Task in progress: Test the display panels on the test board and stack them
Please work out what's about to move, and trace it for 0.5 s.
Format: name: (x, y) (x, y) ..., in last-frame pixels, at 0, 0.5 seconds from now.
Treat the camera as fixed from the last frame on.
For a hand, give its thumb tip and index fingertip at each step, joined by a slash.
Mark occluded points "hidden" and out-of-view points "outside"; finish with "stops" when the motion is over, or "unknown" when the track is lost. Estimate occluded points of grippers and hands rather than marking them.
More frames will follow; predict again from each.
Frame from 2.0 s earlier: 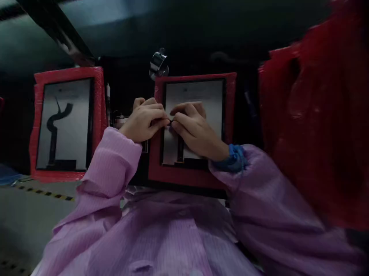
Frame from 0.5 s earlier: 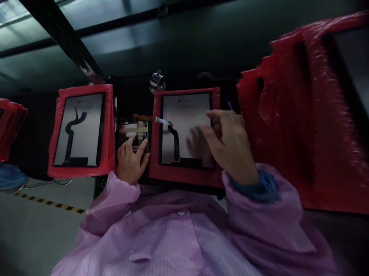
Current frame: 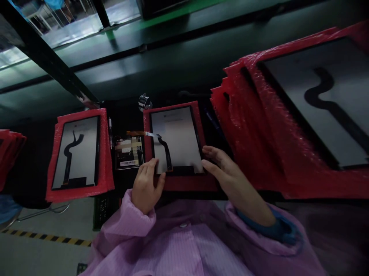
display panel with black ribbon cable: (175, 141) (136, 140)
left hand: (162, 173)/(160, 160) (119, 132)/(129, 122)
right hand: (200, 160)/(201, 149) (146, 167)/(144, 147)

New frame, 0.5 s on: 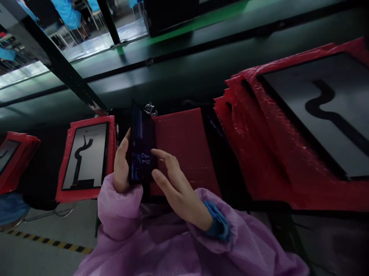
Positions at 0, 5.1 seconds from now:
display panel with black ribbon cable: (142, 144) (164, 138)
left hand: (126, 137)/(136, 128) (134, 151)/(143, 145)
right hand: (151, 170)/(150, 151) (158, 102)/(144, 108)

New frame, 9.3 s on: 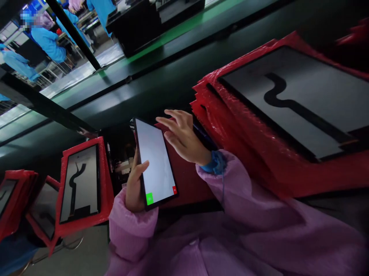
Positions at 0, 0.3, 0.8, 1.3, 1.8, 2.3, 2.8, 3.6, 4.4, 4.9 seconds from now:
display panel with black ribbon cable: (155, 163) (171, 157) (182, 162) (176, 162) (198, 155) (191, 151) (172, 155) stops
left hand: (148, 161)/(150, 148) (164, 153)/(163, 135) (141, 185)/(136, 176) (140, 183)/(139, 172) (153, 190)/(154, 176) (153, 191)/(154, 176) (148, 189)/(149, 174) (139, 152)/(140, 151) (143, 160)/(145, 164) (138, 153)/(139, 158)
right hand: (166, 135)/(155, 121) (174, 139)/(152, 131) (185, 130)/(161, 128) (178, 134)/(157, 128) (193, 132)/(193, 125) (206, 130)/(207, 124) (184, 140)/(178, 134) (147, 155)/(149, 156) (148, 162)/(147, 163) (146, 157)/(148, 161)

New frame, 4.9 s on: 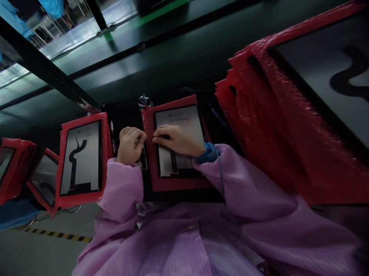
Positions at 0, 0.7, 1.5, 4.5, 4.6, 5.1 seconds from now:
display panel with black ribbon cable: (180, 141) (180, 139) (113, 155) (80, 154) stops
red bubble-wrap sleeve: (179, 145) (179, 143) (109, 159) (80, 157) stops
display panel with black ribbon cable: (332, 81) (332, 81) (332, 81) (185, 148) (182, 145) (178, 139)
red bubble-wrap sleeve: (324, 92) (324, 92) (324, 92) (191, 157) (187, 153) (181, 143)
left hand: (143, 134)/(144, 139) (174, 171)/(161, 148) (95, 175)/(75, 163) (164, 169)/(155, 152) (156, 163)/(153, 151) (137, 127)/(134, 118)
right hand: (152, 139)/(154, 143) (189, 87)/(186, 95) (182, 99)/(178, 100) unknown

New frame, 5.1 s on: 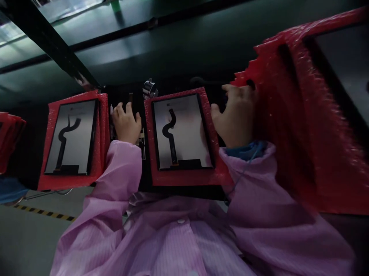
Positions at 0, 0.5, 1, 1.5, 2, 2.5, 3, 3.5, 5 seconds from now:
orange flex test cable: (131, 101) (134, 95) (145, 106) (157, 123) (159, 126) (160, 127) (160, 127) hidden (136, 127)
left hand: (138, 114)/(136, 104) (135, 103)/(121, 88) (145, 107)/(147, 113) (156, 123)/(158, 127) (158, 127)/(159, 131) (158, 127)/(159, 132) (160, 128)/(159, 132) (162, 129)/(159, 132) (140, 159)/(142, 145)
right hand: (207, 106)/(211, 92) (174, 122)/(168, 117) (166, 129)/(167, 134) (164, 128)/(168, 134) (163, 129)/(167, 134) (163, 129)/(166, 134) (162, 131)/(164, 135) (161, 133)/(165, 135) (202, 143)/(200, 137)

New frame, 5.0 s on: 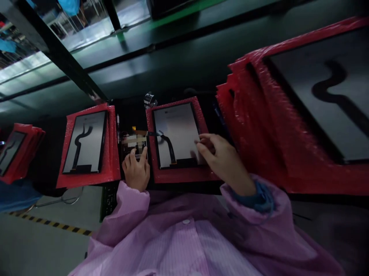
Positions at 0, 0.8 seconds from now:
display panel with black ribbon cable: (177, 136) (137, 138)
left hand: (144, 160)/(145, 148) (126, 134)/(135, 128)
right hand: (197, 143)/(196, 138) (150, 170)/(147, 145)

